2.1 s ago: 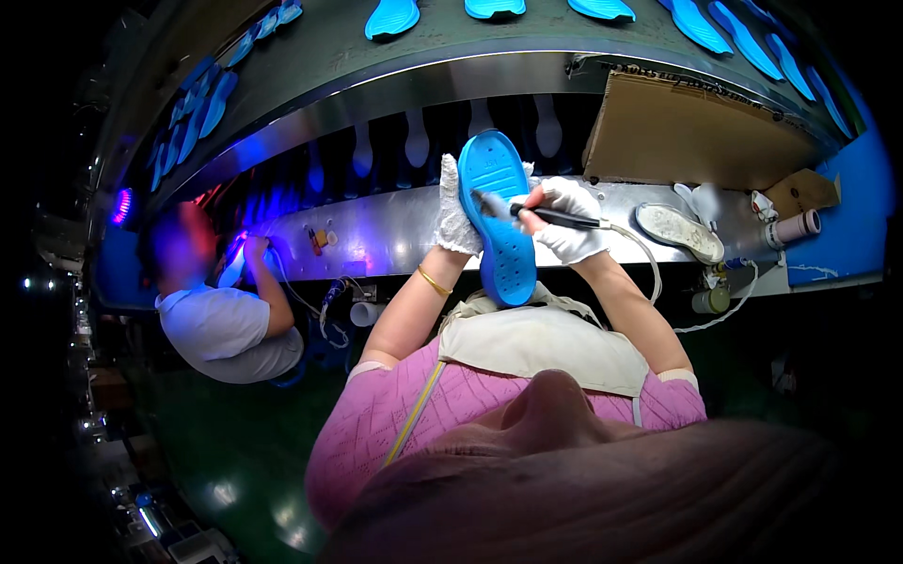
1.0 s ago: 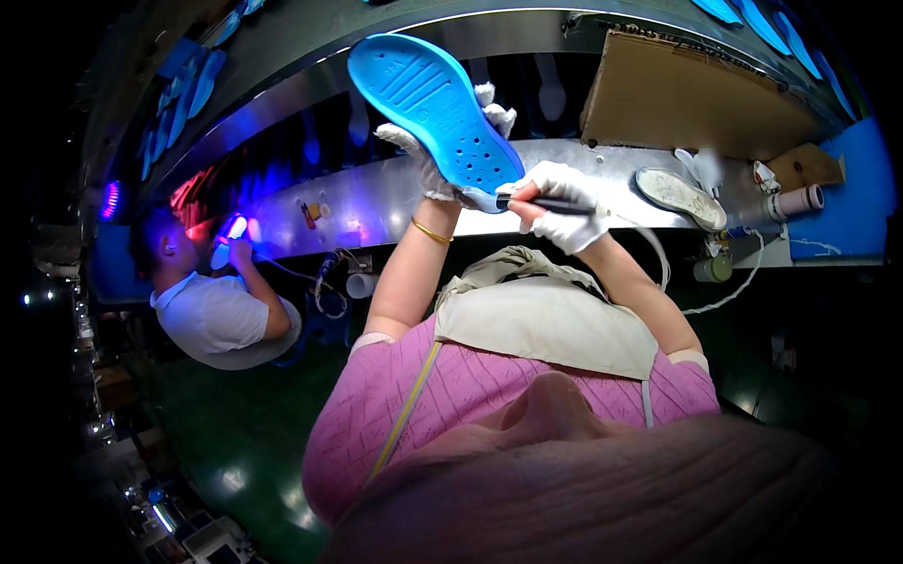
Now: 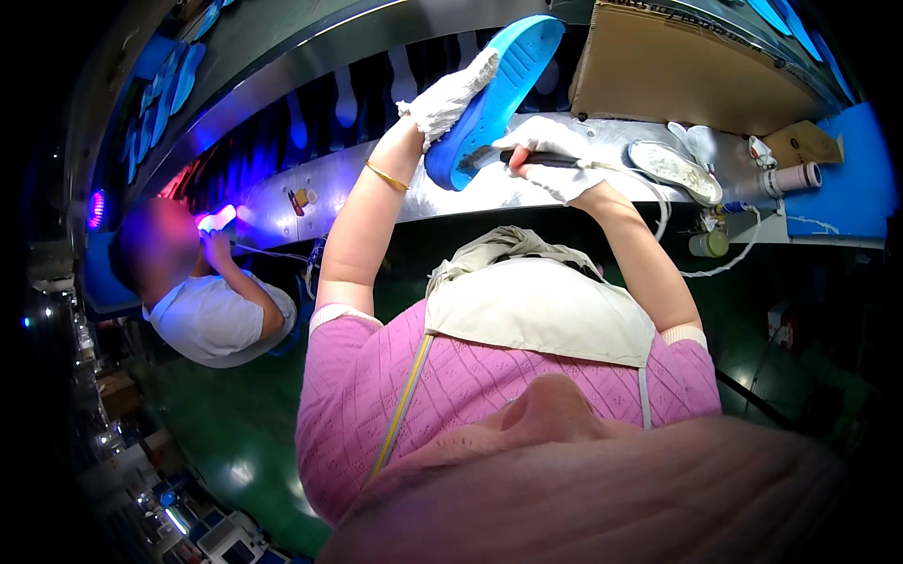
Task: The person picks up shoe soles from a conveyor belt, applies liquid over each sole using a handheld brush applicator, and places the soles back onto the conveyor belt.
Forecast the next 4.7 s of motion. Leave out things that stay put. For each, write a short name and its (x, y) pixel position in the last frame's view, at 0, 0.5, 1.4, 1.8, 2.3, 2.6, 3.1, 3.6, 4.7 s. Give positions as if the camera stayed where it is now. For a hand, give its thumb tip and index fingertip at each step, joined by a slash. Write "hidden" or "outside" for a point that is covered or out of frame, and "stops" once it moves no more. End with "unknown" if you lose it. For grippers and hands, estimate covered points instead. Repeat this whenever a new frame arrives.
black-handled brush applicator with hose: (528, 157) (567, 138) (555, 145) (554, 170) (572, 135) (550, 156) (534, 178) (527, 175) (534, 172)
blue shoe sole: (494, 103) (467, 78) (504, 135) (487, 121) (494, 101) (465, 75) (457, 69) (483, 76) (537, 100)
left hand: (492, 60)/(504, 70) (427, 50)/(480, 58) (460, 95)/(525, 94) (435, 84)/(507, 79) (427, 105)/(515, 85) (410, 99)/(492, 66) (396, 84)/(481, 57) (423, 62)/(507, 66) (506, 62)/(527, 84)
right hand: (519, 173)/(520, 167) (553, 154)/(563, 148) (537, 148)/(544, 133) (530, 184)/(531, 170) (559, 142)/(560, 134) (529, 164)/(529, 159) (519, 186)/(521, 180) (517, 192)/(517, 178) (534, 187)/(534, 180)

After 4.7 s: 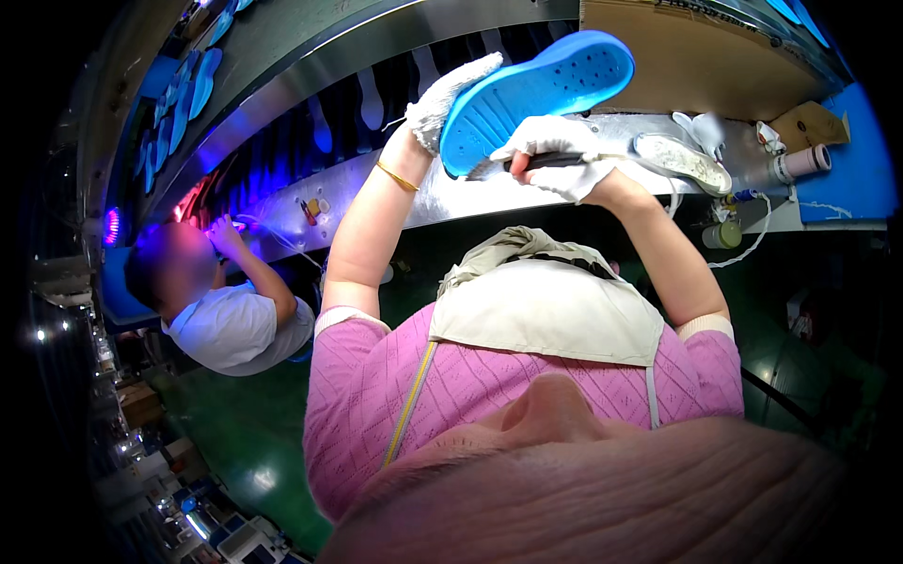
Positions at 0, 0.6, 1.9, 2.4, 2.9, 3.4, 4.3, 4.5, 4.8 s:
black-handled brush applicator with hose: (525, 164) (604, 95) (521, 74) (531, 86) (537, 88) (593, 106) (512, 144) (510, 170) (518, 173)
blue shoe sole: (531, 96) (531, 111) outside outside stops
blue shoe sole: (205, 82) (205, 82) (205, 82) (205, 82) (204, 86) (488, 157) (476, 166) (472, 167) (478, 149)
left hand: (491, 60)/(515, 79) (495, 68)/(551, 101) (274, 17)/outside (213, 79)/(207, 75) (300, 61)/(311, 46) (398, 89)/(473, 76) (399, 111)/(477, 97) (398, 113)/(479, 103) (426, 139)/(491, 130)
right hand: (526, 179)/(525, 171) (588, 100)/(589, 93) (513, 86)/(516, 78) (511, 99)/(520, 88) (520, 104)/(525, 90) (572, 108)/(583, 98) (492, 161)/(497, 145) (498, 180)/(502, 168) (518, 176)/(522, 168)

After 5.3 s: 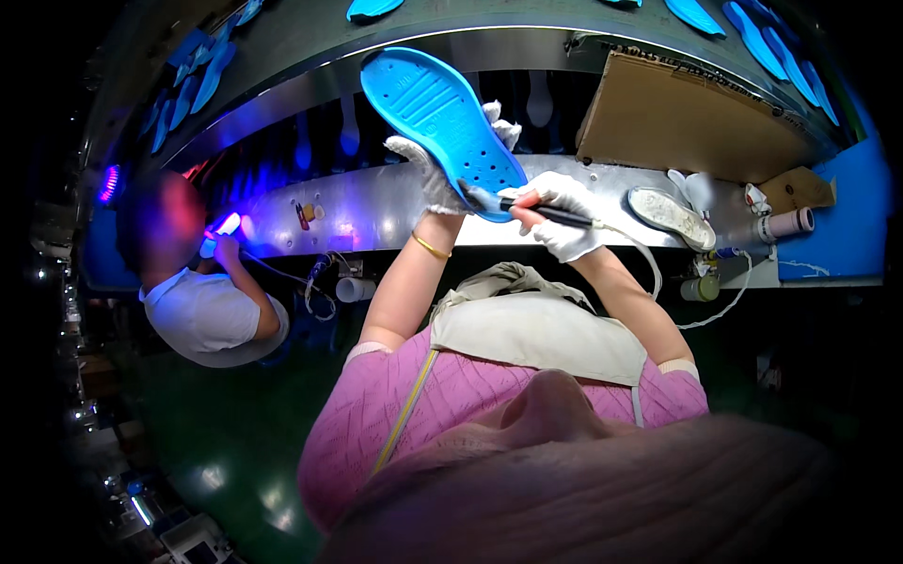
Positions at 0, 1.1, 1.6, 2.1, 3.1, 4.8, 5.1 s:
black-handled brush applicator with hose: (528, 209) (529, 187) (562, 182) (586, 170) (544, 216) (541, 201) (543, 203)
blue shoe sole: (446, 130) (503, 137) (492, 128) (520, 178) (506, 157) (518, 114) (544, 134)
left hand: (380, 154)/(485, 105) (508, 98)/(517, 116) (480, 92)/(501, 107) (479, 146)/(522, 147) (442, 118)/(508, 114) (465, 91)/(526, 102) (502, 96)/(534, 122)
right hand: (520, 210)/(523, 206) (525, 205)/(528, 200) (553, 198)/(559, 188) (571, 167)/(579, 159) (536, 215)/(538, 206) (534, 214)/(535, 205) (537, 225)/(535, 210)

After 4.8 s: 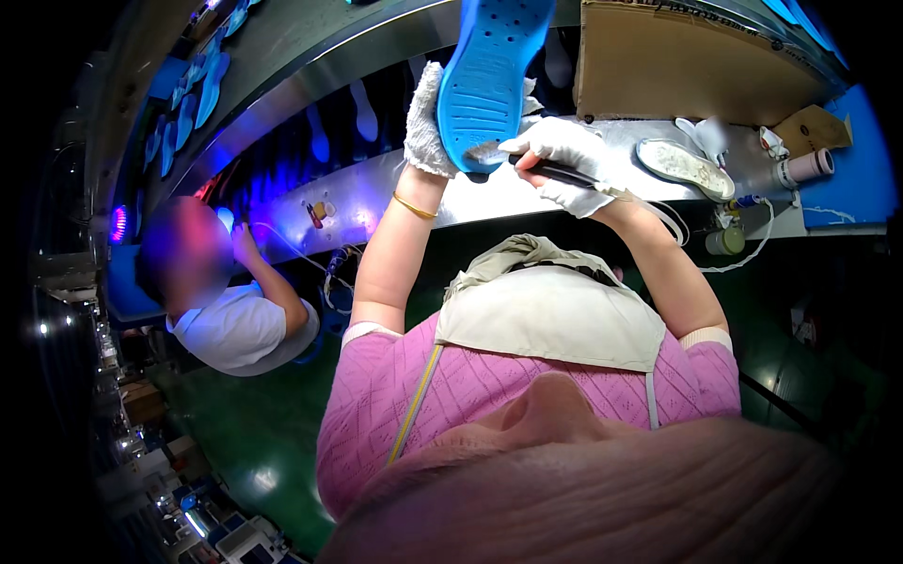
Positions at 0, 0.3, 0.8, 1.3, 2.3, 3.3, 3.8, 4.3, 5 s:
black-handled brush applicator with hose: (532, 165) (536, 166) (556, 137) (637, 66) (558, 161) (516, 55) (459, 75) (532, 91) (554, 106)
blue shoe sole: (488, 78) (522, 94) (537, 105) (531, 113) (480, 75) (414, 52) (393, 26) outside outside
blue shoe sole: (212, 89) (212, 89) (212, 89) (212, 89) (212, 89) (212, 89) (212, 89) (223, 60) (286, 153)
left hand: (434, 65)/(503, 65) (476, 62)/(517, 83) (514, 69)/(535, 95) (490, 80)/(553, 104) (424, 73)/(480, 63) (346, 65)/(414, 34) (328, 35)/(411, 9) (238, 89)/(229, 74) (185, 140)/(220, 154)
right hand: (528, 179)/(525, 169) (533, 190)/(529, 175) (555, 151)/(553, 142) (621, 61)/(623, 56) (546, 168)/(540, 163) (504, 58)/(509, 50) (479, 70)/(469, 63) (528, 89)/(534, 85) (546, 113)/(553, 98)

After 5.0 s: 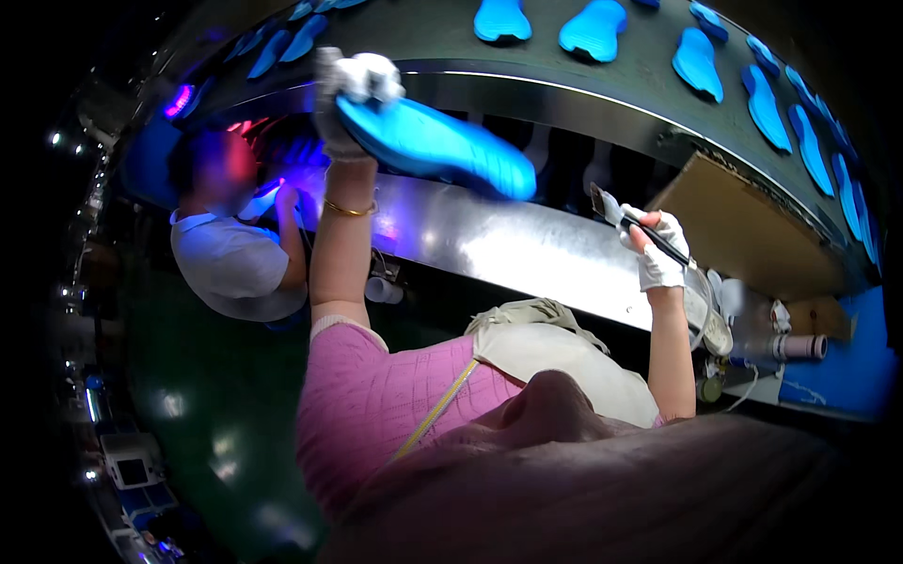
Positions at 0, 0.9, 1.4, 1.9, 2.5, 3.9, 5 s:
black-handled brush applicator with hose: (639, 227) (631, 240) (615, 289) (598, 291) (615, 276) (654, 250) (617, 274)
blue shoe sole: (437, 147) (600, 257) (592, 267) (590, 216) (606, 193) (614, 165) (613, 232)
left hand: (326, 60)/(354, 99) (549, 185)/(591, 200) (535, 196)/(594, 226) (505, 183)/(603, 202) (496, 169)/(612, 173) (525, 113)/(588, 132) (559, 177)/(612, 195)
right hand: (630, 229)/(642, 220) (612, 233)/(626, 225) (601, 289)/(607, 283) (582, 291)/(590, 283) (601, 285)/(610, 277) (644, 254)/(652, 250) (601, 276)/(608, 265)

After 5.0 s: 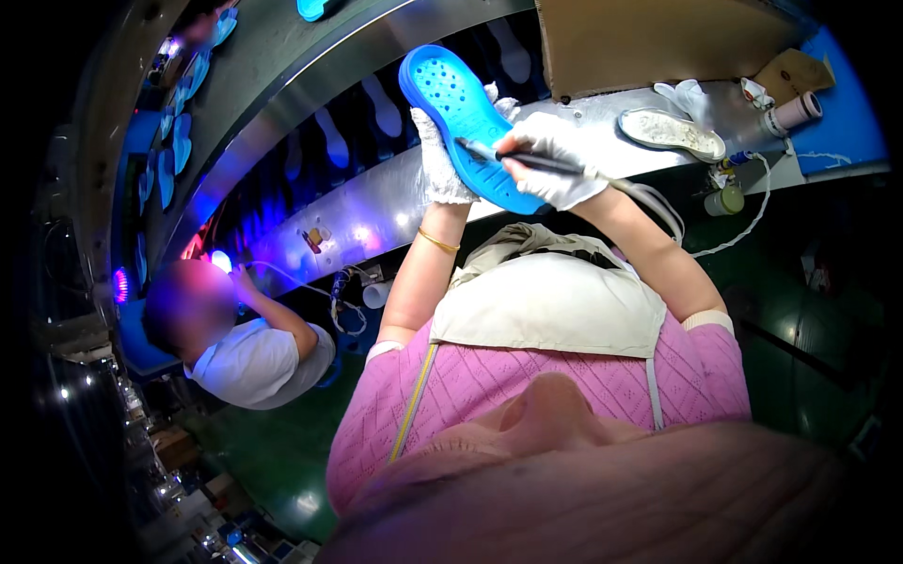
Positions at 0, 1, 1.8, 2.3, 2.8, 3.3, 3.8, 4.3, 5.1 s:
black-handled brush applicator with hose: (522, 158) (535, 152) (526, 193) (508, 175) (539, 147) (541, 116) (549, 142) (529, 120) (519, 69)
blue shoe sole: (467, 130) (439, 91) (420, 89) (474, 85) (516, 111) (517, 104) (486, 109) (474, 92) (321, 45)
left hand: (407, 113)/(475, 86) (379, 129)/(450, 76) (360, 111)/(441, 61) (413, 70)/(479, 70) (482, 75)/(504, 95) (467, 73)/(516, 89) (433, 98)/(485, 96) (414, 101)/(485, 84) (273, 72)/(338, 19)
right hand: (508, 171)/(505, 156) (517, 155)/(516, 153) (510, 206)/(512, 198) (506, 187)/(501, 180) (532, 166)/(533, 159) (534, 124)/(536, 115) (546, 153)/(547, 146) (529, 139)/(523, 134) (512, 68)/(515, 59)

